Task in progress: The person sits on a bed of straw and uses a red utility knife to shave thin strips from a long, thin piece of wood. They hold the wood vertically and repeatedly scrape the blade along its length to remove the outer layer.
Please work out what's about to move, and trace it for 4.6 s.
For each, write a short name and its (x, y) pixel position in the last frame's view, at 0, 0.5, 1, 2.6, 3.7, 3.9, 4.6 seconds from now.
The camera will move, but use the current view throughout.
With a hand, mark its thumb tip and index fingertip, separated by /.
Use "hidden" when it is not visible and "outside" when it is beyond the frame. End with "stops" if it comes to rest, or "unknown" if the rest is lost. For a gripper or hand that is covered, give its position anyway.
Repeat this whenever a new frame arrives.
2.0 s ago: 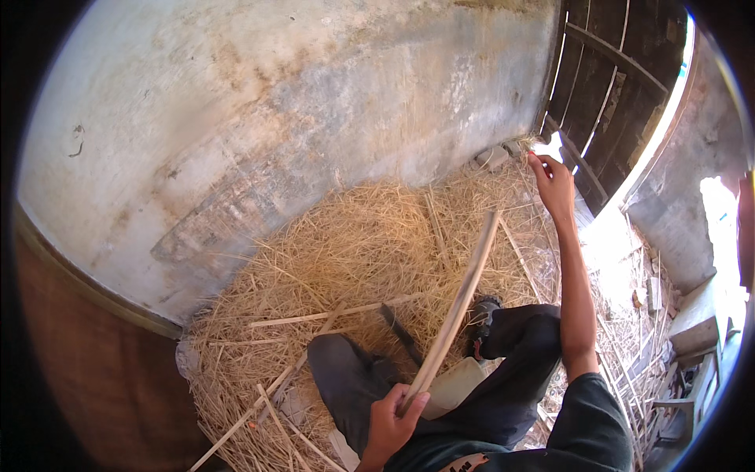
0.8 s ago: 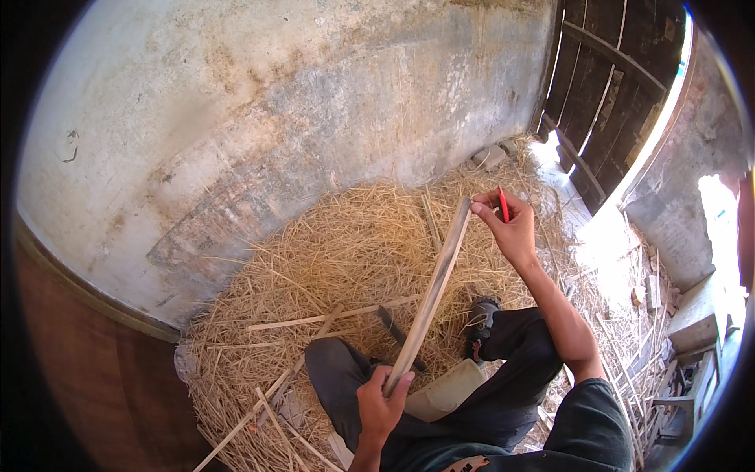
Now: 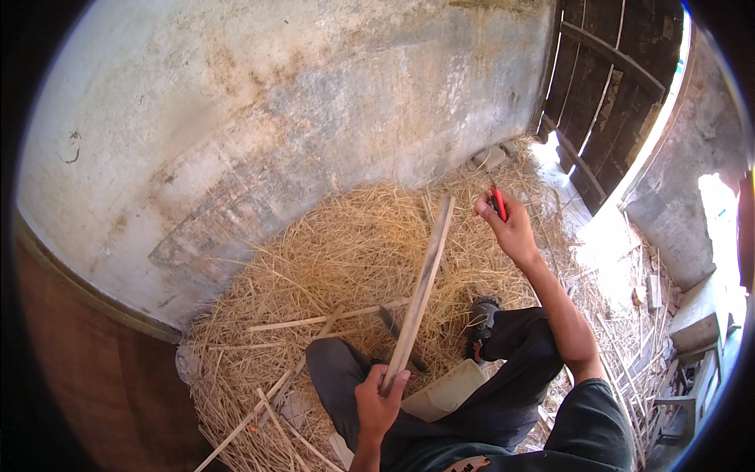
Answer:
long split bamboo strip: (422, 295) (398, 289) (398, 252) (418, 233) (408, 296) (398, 259) (405, 232)
red utility knife: (499, 203) (489, 212) (471, 220) (439, 287) (488, 198) (440, 281) (424, 316)
left hand: (404, 372)/(397, 376) (392, 368)/(390, 372) (396, 349)/(393, 353) (409, 341)/(400, 343) (396, 382)/(398, 390) (392, 358)/(400, 369) (408, 341)/(409, 349)
right hand: (477, 206)/(480, 208) (470, 227)/(470, 220) (465, 231)/(467, 222) (431, 305)/(431, 284) (483, 203)/(483, 204) (433, 294)/(431, 276) (426, 320)/(426, 302)

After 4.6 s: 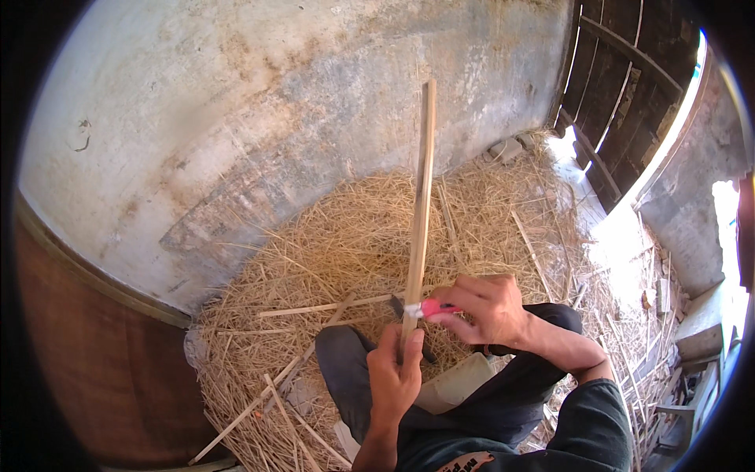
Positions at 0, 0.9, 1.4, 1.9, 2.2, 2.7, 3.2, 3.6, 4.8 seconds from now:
long split bamboo strip: (420, 221) (409, 250) (410, 226) (421, 244) (428, 266) (395, 280) (406, 234) (409, 237) (409, 226)
red utility knife: (436, 308) (448, 275) (426, 314) (441, 276) (459, 239) (471, 228) (422, 315) stops
left hand: (419, 332)/(419, 340) (402, 348)/(408, 362) (409, 328)/(410, 338) (415, 341)/(411, 352) (417, 360)/(413, 372) (385, 371)/(395, 388) (406, 335)/(410, 350) (408, 335)/(403, 348) (411, 328)/(404, 330)
right hand: (438, 312)/(439, 294) (445, 280)/(444, 268) (424, 326)/(430, 308) (439, 290)/(440, 276) (456, 243)/(456, 231) (465, 231)/(464, 221) (419, 328)/(424, 308) stops

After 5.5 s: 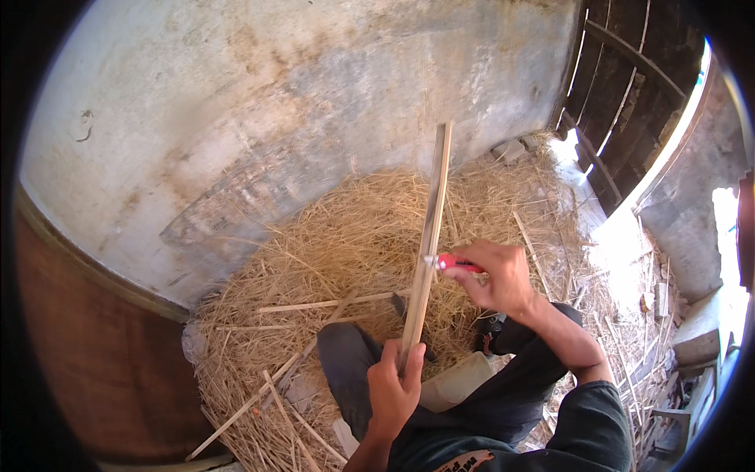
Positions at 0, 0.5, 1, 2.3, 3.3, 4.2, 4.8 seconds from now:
long split bamboo strip: (429, 244) (444, 296) (407, 267) (436, 233) (429, 221) (437, 305) (411, 225)
red utility knife: (454, 263) (511, 171) (496, 210) (472, 251) (443, 295) (522, 175) (431, 309)
left hand: (416, 342)/(409, 347) (420, 379)/(412, 383) (402, 357)/(399, 359) (432, 330)/(429, 335) (424, 321)/(420, 332) (416, 383)/(415, 392) (416, 324)/(418, 330)
right hand: (442, 282)/(445, 267) (502, 173)/(504, 173) (475, 218)/(470, 215) (462, 267)/(463, 247) (442, 303)/(443, 285) (516, 175)/(517, 175) (432, 320)/(433, 301)

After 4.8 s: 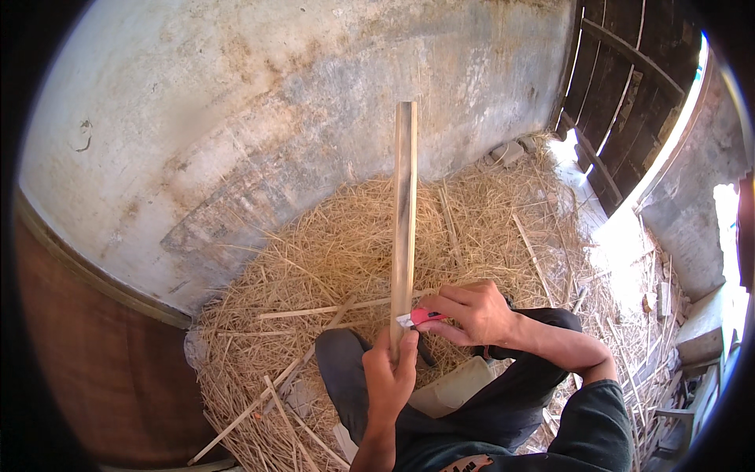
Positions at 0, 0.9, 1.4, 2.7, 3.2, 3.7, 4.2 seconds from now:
long split bamboo strip: (405, 232) (426, 248) (436, 295) (427, 220) (435, 233) (443, 285) (411, 255)
red utility knife: (425, 316) (451, 268) (505, 190) (434, 304) (452, 262) (483, 205) (464, 247)
left hand: (410, 331)/(412, 337) (417, 349)/(417, 358) (419, 381)/(420, 387) (416, 321)/(416, 334) (422, 329)/(419, 340) (421, 368)/(415, 380) (399, 344)/(412, 359)
right hand: (426, 327)/(426, 308) (449, 276)/(450, 261) (499, 191)/(499, 188) (433, 315)/(434, 294) (445, 283)/(449, 266) (484, 201)/(488, 193) (455, 254)/(456, 241)

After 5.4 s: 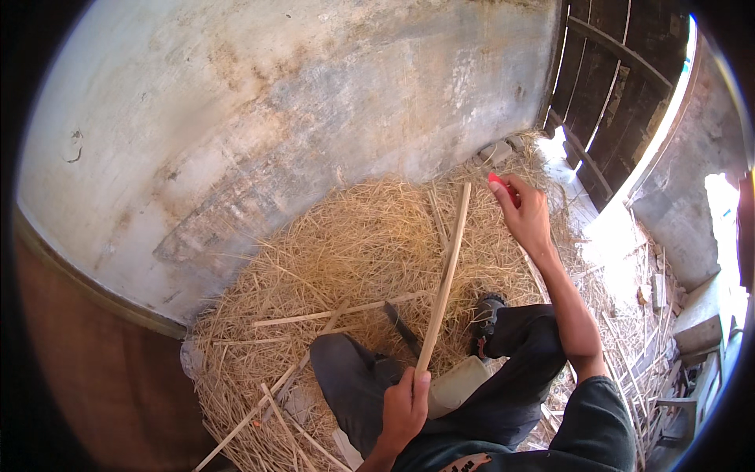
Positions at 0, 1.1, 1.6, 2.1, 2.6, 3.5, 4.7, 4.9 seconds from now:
long split bamboo strip: (448, 281) (420, 232) (410, 228) (410, 232) (409, 254) (392, 328) (411, 240) (416, 248)
red utility knife: (500, 185) (455, 265) (430, 298) (430, 295) (431, 285) (481, 186) (448, 223) (450, 224)
left hand: (424, 370)/(420, 383) (418, 322)/(415, 328) (418, 315)/(412, 317) (419, 321)/(407, 335) (417, 338)/(406, 352) (393, 394)/(394, 402) (404, 280)/(421, 292) (396, 280)/(419, 306)
right hand: (490, 189)/(491, 187) (442, 275)/(439, 257) (430, 310)/(430, 290) (431, 307)/(432, 288) (432, 294)/(432, 281) (469, 188)/(473, 182) (422, 221)/(413, 214) (425, 228)/(417, 219)

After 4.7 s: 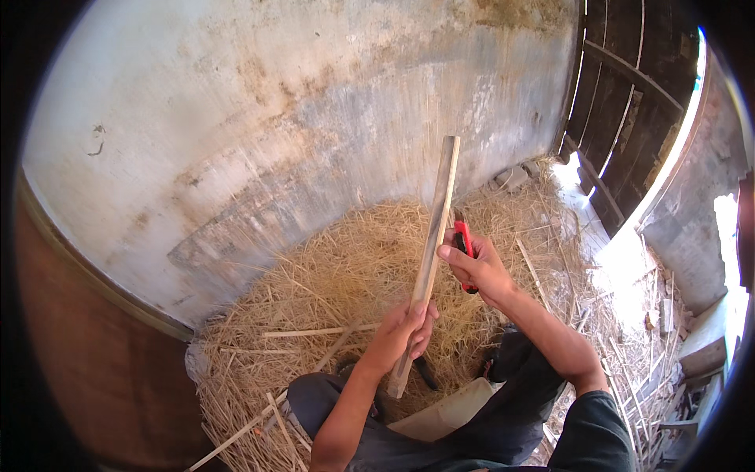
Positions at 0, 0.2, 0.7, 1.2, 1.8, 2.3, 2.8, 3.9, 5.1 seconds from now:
long split bamboo strip: (429, 264) (434, 273) (445, 251) (426, 228) (429, 233) (440, 237) (453, 249) (446, 243) (430, 245)
red utility knife: (465, 249) (467, 250) (476, 235) (453, 265) (429, 287) (459, 245) (552, 179) (461, 255) (445, 254)
left hand: (421, 302)/(436, 315) (413, 303)/(434, 328) (417, 304)/(439, 332) (406, 300)/(419, 300) (406, 304)/(406, 301) (412, 310)/(410, 313) (415, 317)/(417, 324) (425, 313)/(423, 313) (409, 310)/(404, 326)
right hand: (441, 247)/(432, 239) (443, 254)/(436, 244) (447, 232)/(450, 234) (446, 272)/(445, 258) (430, 297)/(430, 279) (454, 248)/(456, 239) (544, 179)/(547, 176) (444, 261)/(447, 246) (445, 261)/(447, 250)

